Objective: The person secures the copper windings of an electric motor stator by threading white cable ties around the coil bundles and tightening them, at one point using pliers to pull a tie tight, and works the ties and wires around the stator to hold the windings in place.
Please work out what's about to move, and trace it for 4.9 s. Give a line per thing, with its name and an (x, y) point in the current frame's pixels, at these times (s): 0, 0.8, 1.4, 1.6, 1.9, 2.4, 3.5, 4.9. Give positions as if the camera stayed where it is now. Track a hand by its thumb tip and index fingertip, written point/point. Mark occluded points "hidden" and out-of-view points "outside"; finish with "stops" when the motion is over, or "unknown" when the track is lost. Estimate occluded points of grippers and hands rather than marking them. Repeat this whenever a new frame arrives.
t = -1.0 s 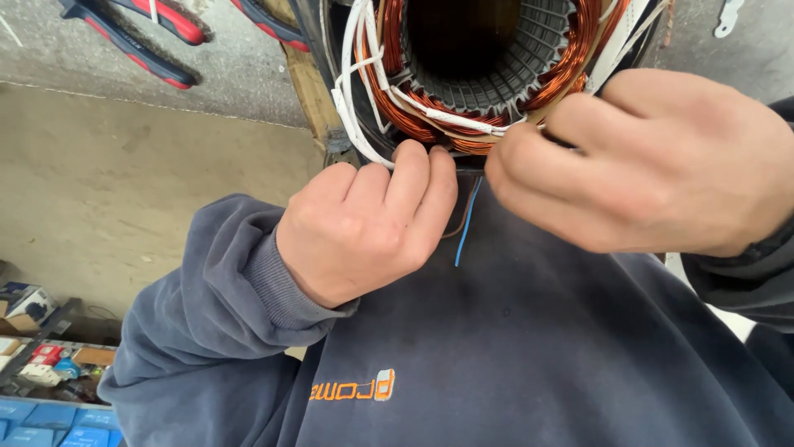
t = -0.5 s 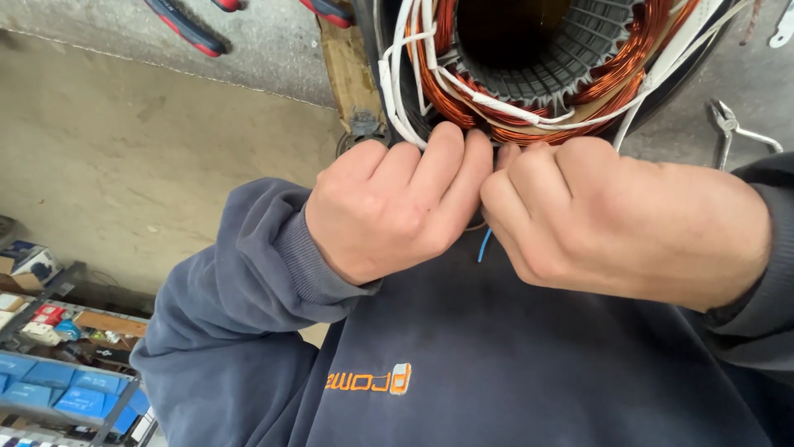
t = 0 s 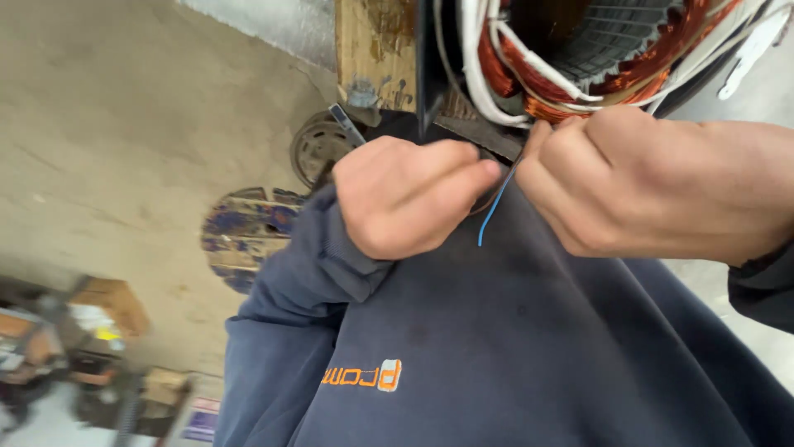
blue and brown lead wires: (499, 194) (470, 145) (491, 138) (511, 131) (538, 116) (610, 121) hidden (570, 97)
left hand: (470, 165)/(495, 157) (468, 159)/(459, 155) (472, 169)/(472, 162) (481, 171)/(486, 157) (495, 167)/(495, 160) (520, 168)/(531, 167) (533, 111)/(552, 141) (511, 131)/(522, 149)
right hand: (583, 153)/(599, 118) (534, 113)/(507, 100) (560, 135)/(573, 120) (567, 137)/(558, 122) (624, 150)/(598, 118) (649, 111)/(660, 93) (649, 156)/(666, 122) (639, 100)/(639, 61)

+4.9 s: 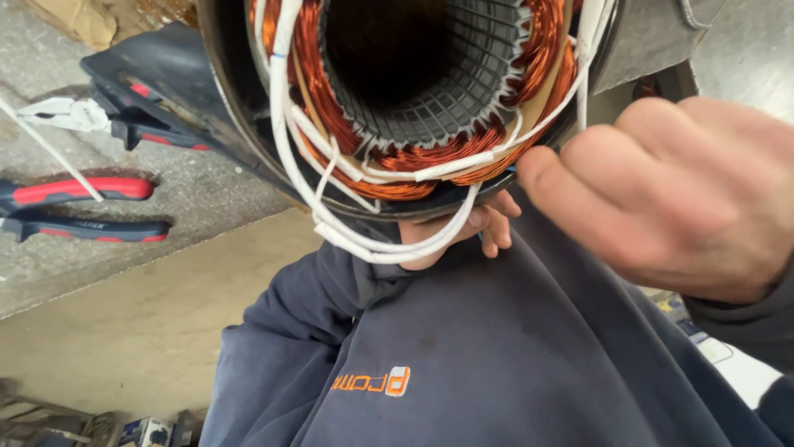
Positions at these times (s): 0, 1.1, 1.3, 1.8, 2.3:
blue and brown lead wires: (510, 171) (491, 240) (488, 227) (480, 219) (483, 205)
left hand: (485, 209)/(507, 208) (492, 213)/(517, 190) (498, 202)/(513, 172) (473, 169)/(501, 153) (471, 171)/(497, 184)
right hand: (562, 173)/(538, 148) (569, 175)/(555, 186) (580, 182)/(567, 187) (559, 179)/(575, 192) (545, 185)/(533, 166)

